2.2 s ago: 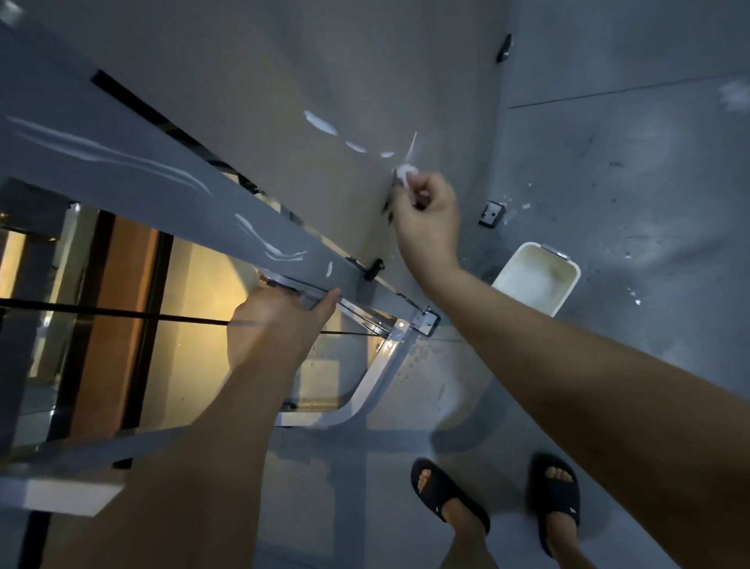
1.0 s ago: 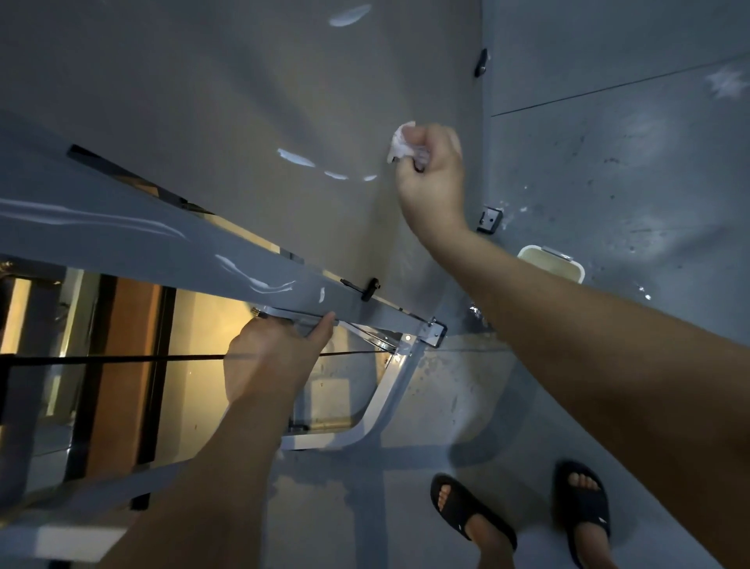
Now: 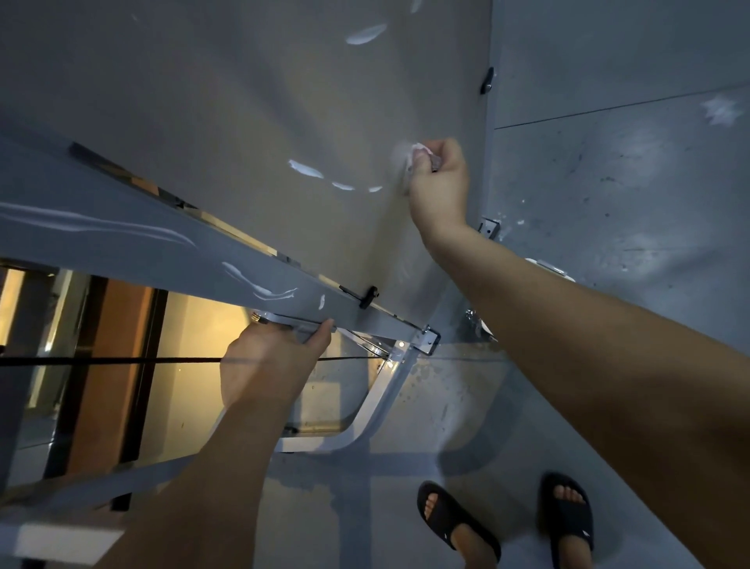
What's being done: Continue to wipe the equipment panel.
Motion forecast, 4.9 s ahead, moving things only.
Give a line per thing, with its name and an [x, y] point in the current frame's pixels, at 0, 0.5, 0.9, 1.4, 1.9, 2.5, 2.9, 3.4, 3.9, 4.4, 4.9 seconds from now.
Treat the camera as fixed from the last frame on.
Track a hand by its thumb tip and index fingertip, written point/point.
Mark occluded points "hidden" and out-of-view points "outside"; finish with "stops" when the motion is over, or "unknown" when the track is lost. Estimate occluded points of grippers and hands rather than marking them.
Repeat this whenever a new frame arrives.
small white cloth: [418, 158] [416, 152] [413, 179] [411, 174] [381, 216] [377, 201] [365, 215] [373, 173] [382, 152] [362, 191] [341, 209]
left hand: [328, 316]/[299, 354] [327, 314]/[297, 357] [328, 315]/[298, 354] [327, 314]/[297, 356] [328, 315]/[296, 350] [327, 315]/[297, 351] [327, 315]/[298, 350] [327, 314]/[298, 341] stops
right hand: [412, 149]/[412, 157] [409, 148]/[413, 160] [414, 174]/[416, 185] [406, 171]/[414, 179] [380, 217]/[379, 221] [376, 208]/[373, 208] [367, 217]/[363, 220] [376, 177]/[372, 190] [391, 158]/[397, 142] [358, 186]/[364, 181] [346, 199]/[342, 198]

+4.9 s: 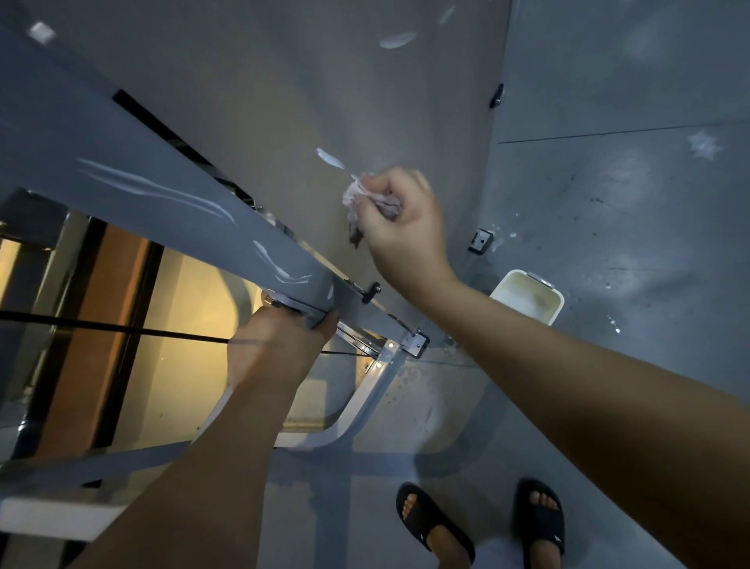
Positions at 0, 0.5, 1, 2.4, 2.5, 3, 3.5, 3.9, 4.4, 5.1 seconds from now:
small white cloth: [361, 202] [345, 211] [355, 159] [330, 147] [334, 174] [334, 163] [315, 137] [326, 173] [400, 189] [415, 176]
left hand: [333, 304]/[301, 323] [334, 303]/[300, 316] [333, 302]/[302, 329] [329, 300]/[298, 317] [326, 300]/[298, 311] [335, 293]/[295, 329] [315, 299]/[288, 303] [323, 338]/[283, 317] [384, 222]/[354, 218] [367, 193]/[399, 212]
right hand: [366, 193]/[365, 191] [347, 204]/[346, 204] [350, 153]/[350, 158] [329, 150]/[324, 152] [331, 175]/[330, 179] [336, 171]/[328, 169] [324, 151]/[318, 144] [328, 184]/[318, 183] [386, 171]/[385, 156] [402, 83]/[413, 118]

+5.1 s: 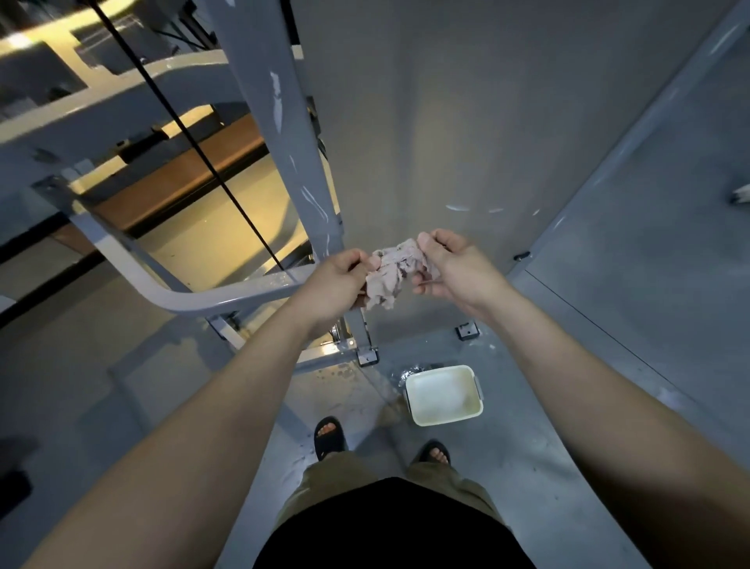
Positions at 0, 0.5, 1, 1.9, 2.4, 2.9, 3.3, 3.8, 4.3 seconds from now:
small white cloth: [396, 269] [394, 279] [399, 270] [395, 247] [369, 239] [385, 209] [430, 244] [462, 242] [449, 216]
left hand: [376, 260]/[379, 275] [384, 288]/[390, 266] [372, 268]/[366, 260] [360, 259]/[363, 264] [346, 271]/[348, 251] [353, 271]/[355, 247] [390, 266]/[393, 258] [418, 215]/[468, 186] [405, 206]/[472, 170]
right hand: [417, 237]/[413, 250] [415, 252]/[424, 263] [414, 266]/[409, 252] [399, 248]/[408, 235] [384, 247]/[373, 237] [401, 225]/[393, 214] [426, 253]/[424, 245] [472, 227]/[471, 229] [445, 220]/[443, 220]

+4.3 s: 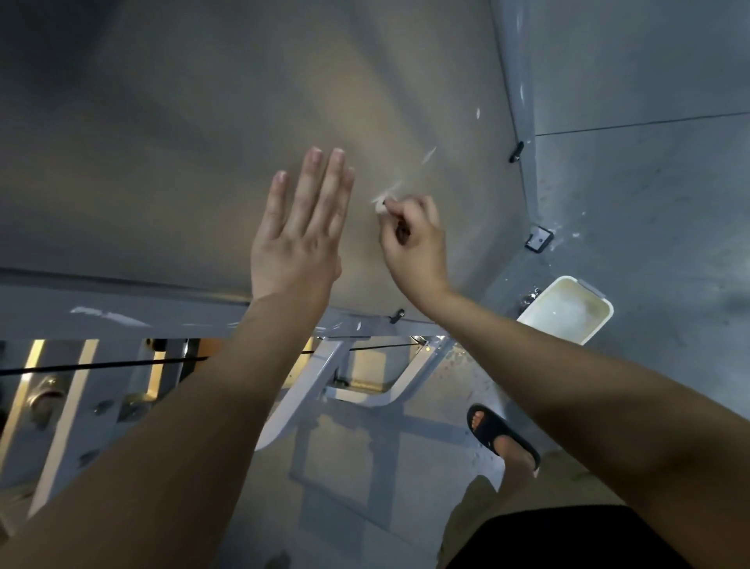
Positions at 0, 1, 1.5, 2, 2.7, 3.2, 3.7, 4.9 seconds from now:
small white cloth: [387, 211] [403, 179] [386, 183] [414, 141] [398, 213] [421, 166] [438, 167] [459, 119]
left hand: [335, 244]/[351, 168] [334, 246]/[352, 171] [321, 240]/[349, 169] [335, 229]/[359, 157] [363, 183]/[409, 93] [369, 187]/[411, 100] [362, 185]/[410, 96] [352, 168]/[412, 100]
right hand: [385, 218]/[384, 219] [402, 183]/[404, 197] [389, 184]/[393, 196] [413, 145]/[416, 154] [404, 187]/[412, 200] [432, 127]/[436, 139] [446, 142]/[445, 143] [473, 107]/[469, 113]

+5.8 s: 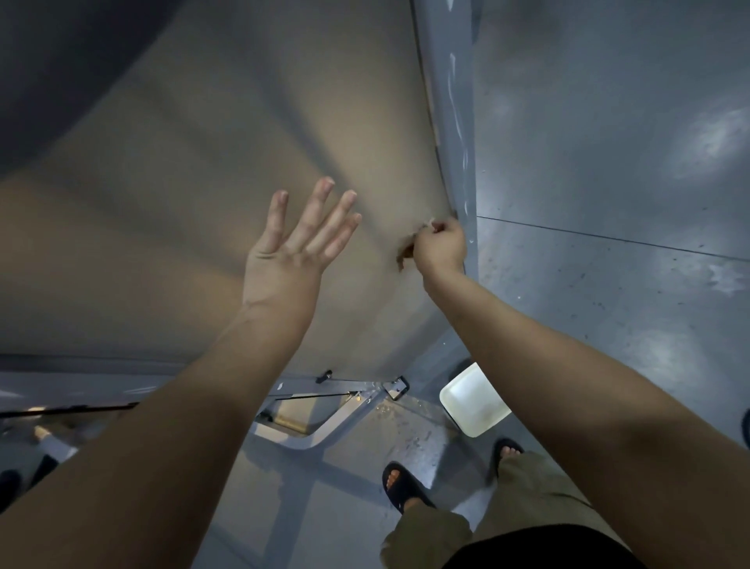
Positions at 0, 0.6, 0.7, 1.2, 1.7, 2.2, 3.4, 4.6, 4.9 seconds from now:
small white cloth: [412, 244] [394, 207] [402, 208] [412, 208] [397, 210] [382, 316] [405, 363] [251, 264] [256, 302]
left hand: [304, 256]/[365, 220] [303, 255]/[366, 219] [304, 256]/[365, 218] [301, 255]/[364, 220] [324, 270]/[348, 225] [407, 339]/[381, 334] [371, 343]/[362, 343] [203, 368]/[167, 292] [207, 366]/[164, 289]
right hand: [429, 231]/[425, 227] [408, 195]/[403, 193] [416, 202]/[412, 199] [425, 202]/[420, 196] [406, 194]/[405, 203] [405, 314]/[389, 305] [413, 356]/[409, 362] [282, 269]/[247, 260] [276, 301]/[252, 299]

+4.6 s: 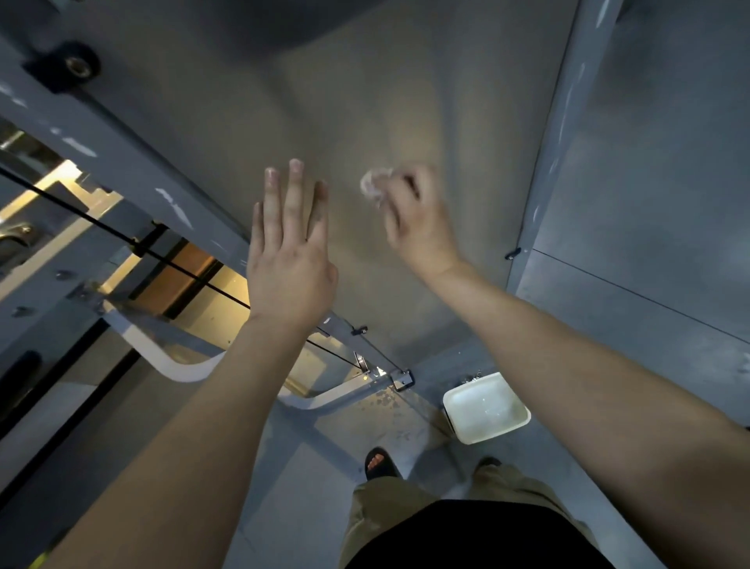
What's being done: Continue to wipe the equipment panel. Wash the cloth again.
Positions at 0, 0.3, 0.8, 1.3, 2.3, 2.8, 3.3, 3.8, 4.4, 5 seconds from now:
small white cloth: [375, 184] [358, 222] [372, 193] [378, 234] [337, 276] [368, 299] [427, 372] [434, 384] [396, 332] [433, 383]
left hand: [311, 256]/[312, 184] [312, 256]/[311, 181] [313, 258]/[311, 181] [310, 282]/[297, 226] [279, 332]/[281, 316] [314, 341]/[314, 321] [417, 371]/[416, 381] [422, 380]/[426, 383] [377, 370]/[385, 372] [428, 380]/[426, 370]
right hand: [394, 197]/[375, 179] [373, 227]/[357, 219] [386, 203]/[369, 194] [388, 243]/[374, 242] [349, 281]/[342, 280] [381, 309]/[371, 307] [438, 362]/[434, 362] [441, 373]/[441, 365] [400, 338]/[404, 339] [437, 381]/[434, 378]

